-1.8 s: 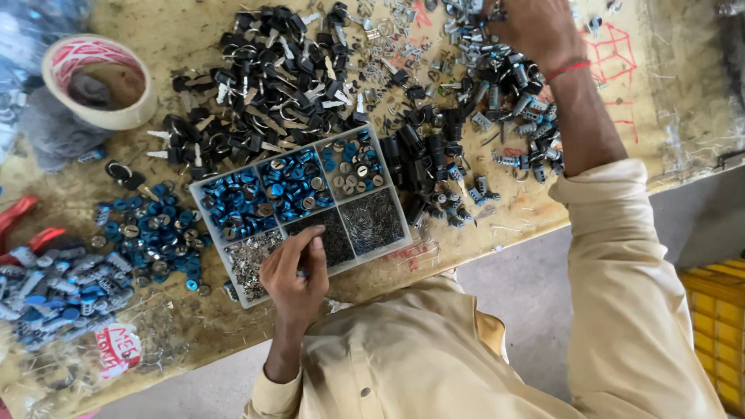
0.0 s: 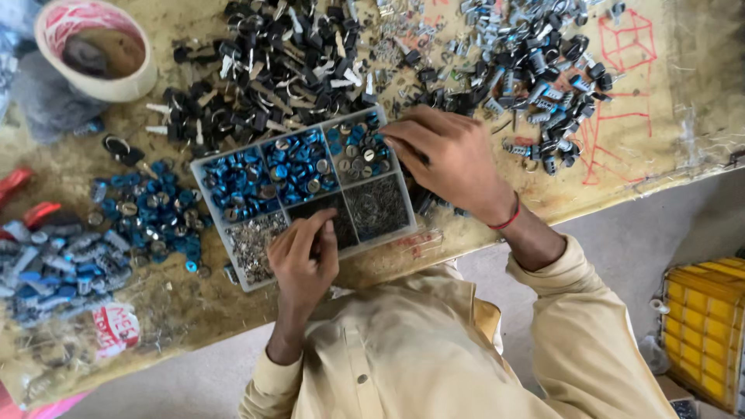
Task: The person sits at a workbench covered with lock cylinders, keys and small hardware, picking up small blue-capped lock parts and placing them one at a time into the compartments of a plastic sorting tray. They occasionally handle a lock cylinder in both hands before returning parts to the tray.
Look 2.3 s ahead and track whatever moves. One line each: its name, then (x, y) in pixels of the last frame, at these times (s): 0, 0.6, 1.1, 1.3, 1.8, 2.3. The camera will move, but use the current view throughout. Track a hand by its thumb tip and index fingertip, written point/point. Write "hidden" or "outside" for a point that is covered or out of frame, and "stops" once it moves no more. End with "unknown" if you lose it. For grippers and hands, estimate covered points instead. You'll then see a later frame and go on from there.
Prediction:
small blue-capped lock part: hidden hidden (588, 19) (517, 106) hidden hidden

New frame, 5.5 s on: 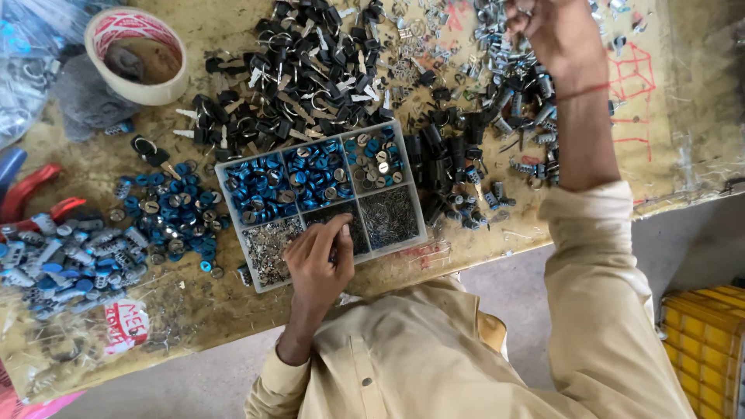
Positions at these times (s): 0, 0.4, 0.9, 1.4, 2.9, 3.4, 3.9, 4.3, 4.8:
small blue-capped lock part: (524, 6) (501, 111) hidden hidden hidden hidden hidden hidden hidden
right hand: outside (522, 125)/(499, 99) (506, 24)/(496, 26) (494, 4)/(495, 4) (432, 125)/(426, 118) unknown

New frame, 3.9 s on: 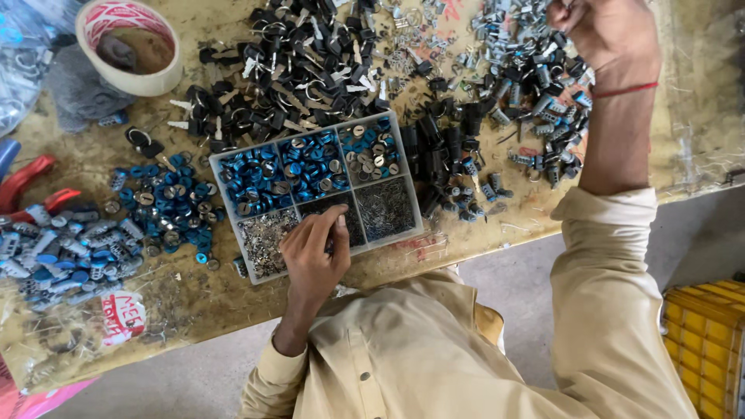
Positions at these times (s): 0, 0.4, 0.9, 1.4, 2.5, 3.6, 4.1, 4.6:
small blue-capped lock part: hidden hidden (454, 106) (350, 153) hidden hidden hidden hidden
right hand: outside (567, 1)/(566, 16) (456, 100)/(447, 100) (391, 134)/(397, 125) (404, 130)/(403, 124) (403, 135)/(404, 134) (470, 119)/(473, 114) (453, 130)/(457, 122)

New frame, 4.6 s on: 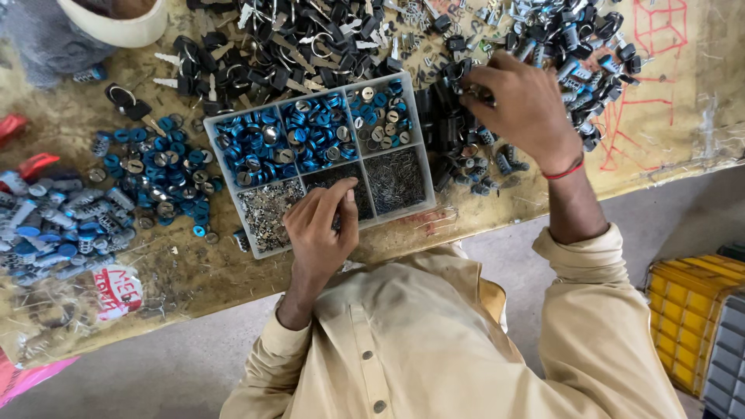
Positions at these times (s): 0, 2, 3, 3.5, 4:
right hand: (467, 93)/(471, 84) outside unknown

